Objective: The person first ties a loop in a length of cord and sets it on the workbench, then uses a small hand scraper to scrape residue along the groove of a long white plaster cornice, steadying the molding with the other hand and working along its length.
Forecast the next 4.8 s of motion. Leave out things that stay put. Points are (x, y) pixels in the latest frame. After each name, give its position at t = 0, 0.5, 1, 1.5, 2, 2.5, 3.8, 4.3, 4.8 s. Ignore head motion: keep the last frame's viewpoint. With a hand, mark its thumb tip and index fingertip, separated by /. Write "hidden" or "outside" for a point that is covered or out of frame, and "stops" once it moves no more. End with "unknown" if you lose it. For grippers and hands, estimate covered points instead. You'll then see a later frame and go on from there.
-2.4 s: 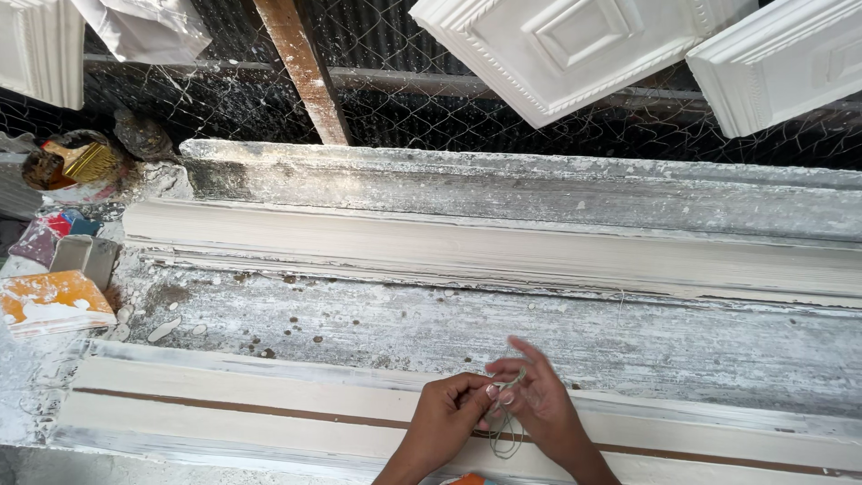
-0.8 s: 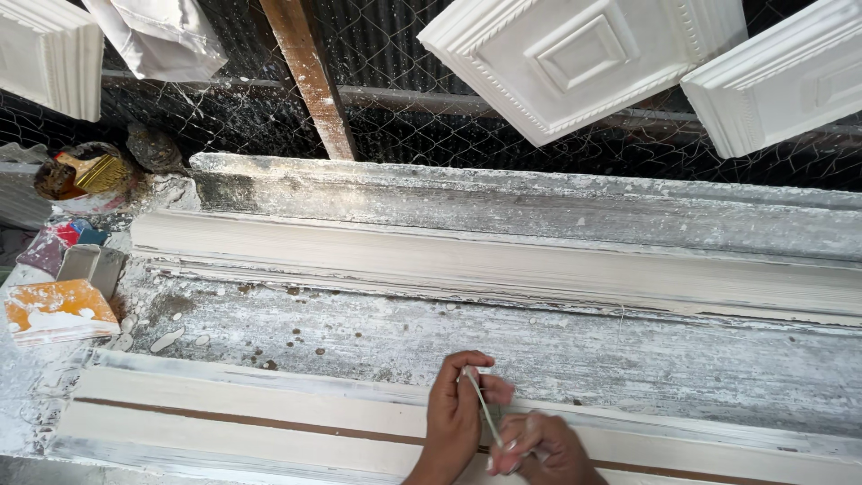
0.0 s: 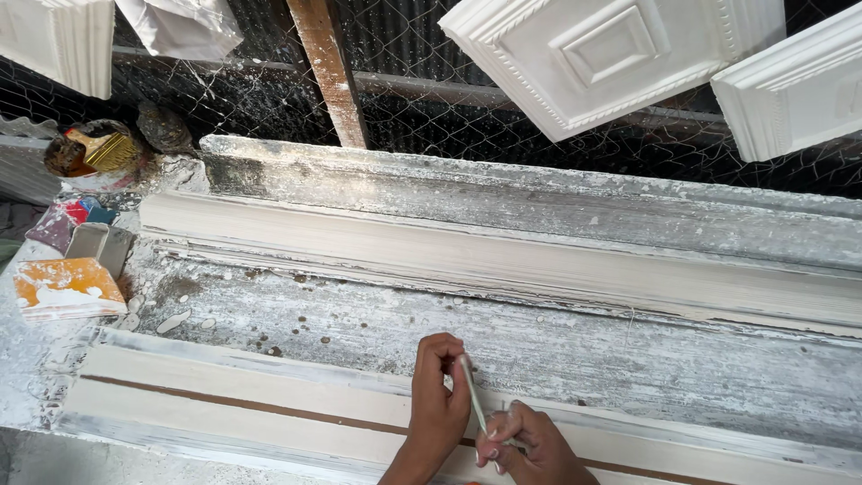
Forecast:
thin grey-green cord: (477, 404) (521, 431) (504, 436) (512, 439) (512, 439) (507, 444) (496, 441) (493, 423) (504, 415)
left hand: (462, 360)/(462, 353) (518, 473)/(512, 475) (471, 371)/(484, 374) (487, 402)/(475, 408) (500, 430)/(497, 422) (497, 433)/(488, 422) (498, 418)/(508, 413) (476, 428)/(497, 399) (498, 421)/(512, 389)
right hand: (501, 442)/(512, 438) (532, 393)/(536, 396) (537, 393)/(541, 396) (522, 401)/(525, 401) (544, 424)/(545, 420) (521, 428)/(526, 427) (513, 429)/(518, 418) (511, 432)/(500, 409) (489, 432)/(505, 386)

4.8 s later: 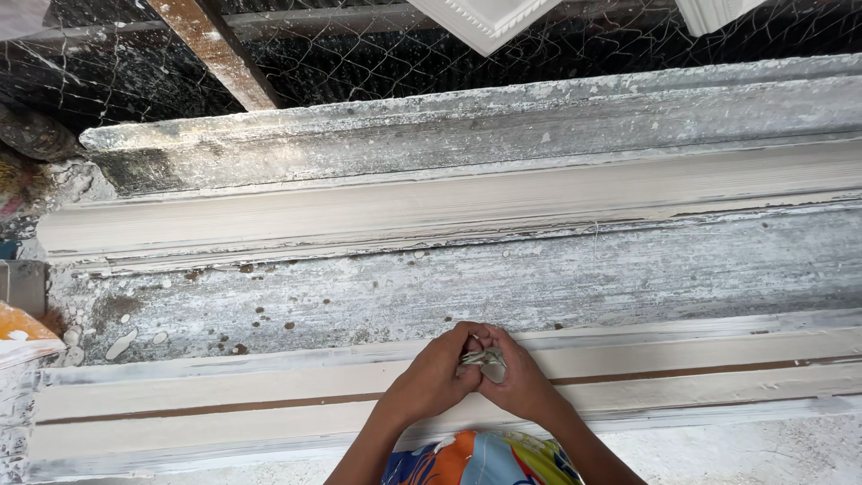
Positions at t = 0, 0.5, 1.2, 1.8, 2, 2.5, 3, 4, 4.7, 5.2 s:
thin grey-green cord: (482, 360) (476, 347) (489, 329) (521, 260) (613, 181) outside hidden hidden hidden hidden
orange plaster-stained plastic sheet: (24, 333) (24, 333) (24, 333) (24, 333) (24, 333) (24, 333) (24, 333) (24, 333) outside outside
left hand: (474, 370)/(484, 335) (470, 341)/(475, 319) (477, 321)/(481, 297) (512, 245)/(510, 221) (577, 153)/(573, 115) (608, 160)/(607, 118) (458, 279)/(453, 258) (31, 350)/outside outside outside
right hand: (472, 377)/(480, 329) (470, 364)/(463, 357) (483, 349)/(475, 330) (536, 274)/(532, 280) (618, 177)/(605, 178) outside outside (333, 355)/(334, 318) (173, 385)/(161, 368) (47, 405)/(55, 390)

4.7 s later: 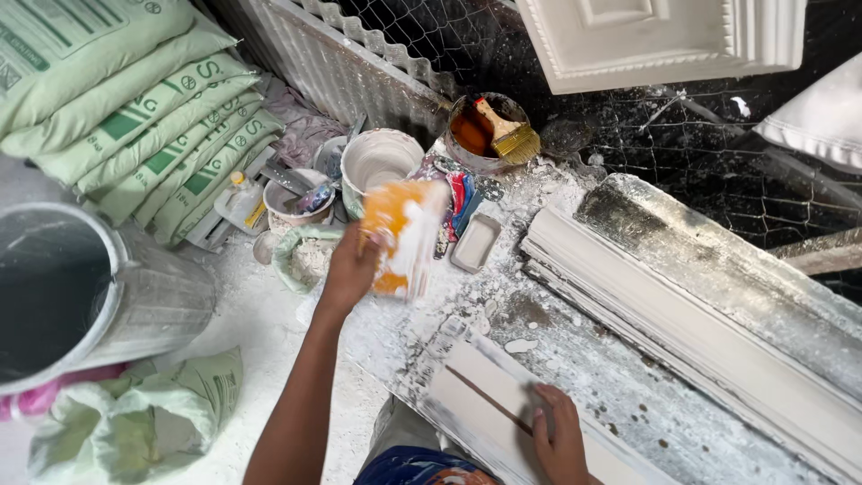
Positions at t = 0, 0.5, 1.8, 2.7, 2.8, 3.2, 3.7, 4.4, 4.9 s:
orange plaster-stained plastic sheet: (401, 238) (395, 206) (407, 203) stops
small metal hand scraper: (442, 240) (442, 240) (335, 225) (330, 268) (332, 274) (382, 352) (387, 407) (399, 391) (404, 381)
left hand: (376, 237)/(376, 225) (385, 197)/(383, 197) (344, 258)/(347, 230) (326, 272)/(322, 260) (333, 290)/(347, 283) (376, 404)/(376, 363) (381, 461)/(404, 416) (376, 439)/(407, 399) (370, 421)/(407, 394)
right hand: (539, 413)/(537, 391) (451, 355)/(451, 341) (445, 364)/(447, 345) (427, 360)/(413, 342) (431, 360)/(416, 342) (455, 383)/(446, 374) (447, 401)/(453, 399) (448, 398)/(452, 396) (446, 396)/(456, 404)

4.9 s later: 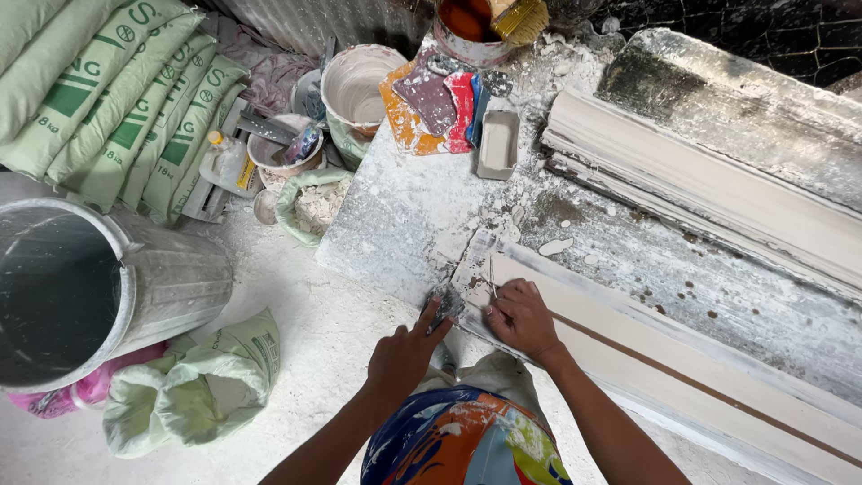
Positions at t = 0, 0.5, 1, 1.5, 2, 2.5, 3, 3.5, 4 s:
small metal hand scraper: (443, 304) (442, 310) (443, 310) (443, 304) (455, 290) (456, 277) (455, 287) (458, 279) (462, 270)
left hand: (417, 348)/(447, 316) (413, 350)/(445, 324) (418, 350)/(450, 321) (421, 348)/(450, 318) (431, 342)/(455, 307) (444, 323)/(461, 291) (443, 329)/(461, 296) (443, 328)/(462, 297) (444, 316)/(465, 287)

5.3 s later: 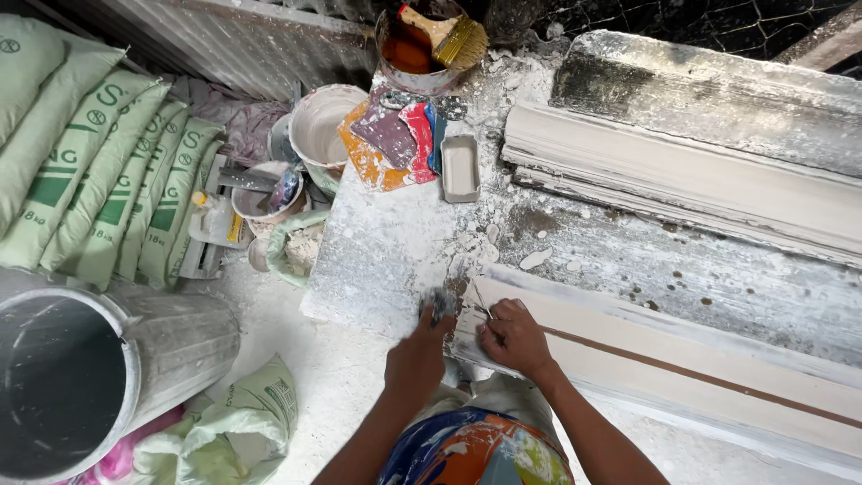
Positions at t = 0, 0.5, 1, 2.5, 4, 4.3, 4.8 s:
small metal hand scraper: (439, 304) (456, 267) (445, 283) (507, 284) (602, 302) (503, 287) (528, 293)
left hand: (437, 338)/(454, 301) (449, 315)/(462, 283) (429, 311)/(455, 291) (464, 283)/(498, 298) (562, 303)/(595, 318) (459, 281)/(495, 299) (490, 294)/(521, 310)
right hand: (481, 325)/(499, 338) (481, 327)/(497, 338) (481, 329)/(493, 339) (609, 349)/(641, 341) (620, 342)/(658, 339) stops

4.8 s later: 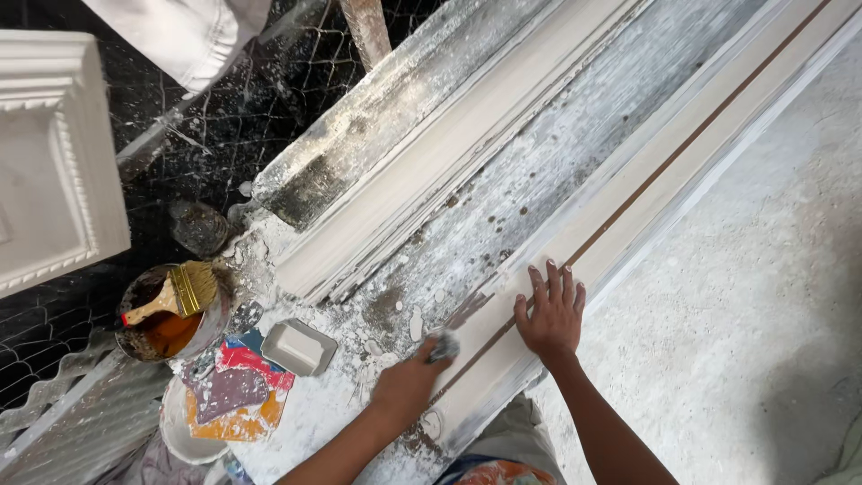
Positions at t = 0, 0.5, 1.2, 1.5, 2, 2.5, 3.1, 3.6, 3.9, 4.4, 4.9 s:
small metal hand scraper: (442, 346) (487, 303) (465, 313) (543, 228) (530, 258) (583, 208) (590, 178) (608, 170) (585, 197) (602, 181) (629, 144)
left hand: (422, 382)/(453, 360) (470, 331)/(496, 315) (454, 345)/(483, 326) (535, 252)/(556, 241) (524, 294)/(541, 273) (575, 230)/(599, 218) (580, 199)/(600, 188) (610, 191)/(618, 184) (578, 221)/(598, 211) (609, 216)/(616, 188) (625, 171)/(643, 156)
right hand: (521, 295)/(533, 265) (536, 293)/(560, 266) (609, 239)/(630, 205) (637, 181)/(653, 151) (637, 187)/(649, 158) (636, 183)/(651, 155) (636, 183)/(652, 155) (634, 188)/(651, 158) (651, 192)/(661, 162) (713, 107)/(721, 81) (715, 105)/(724, 77)

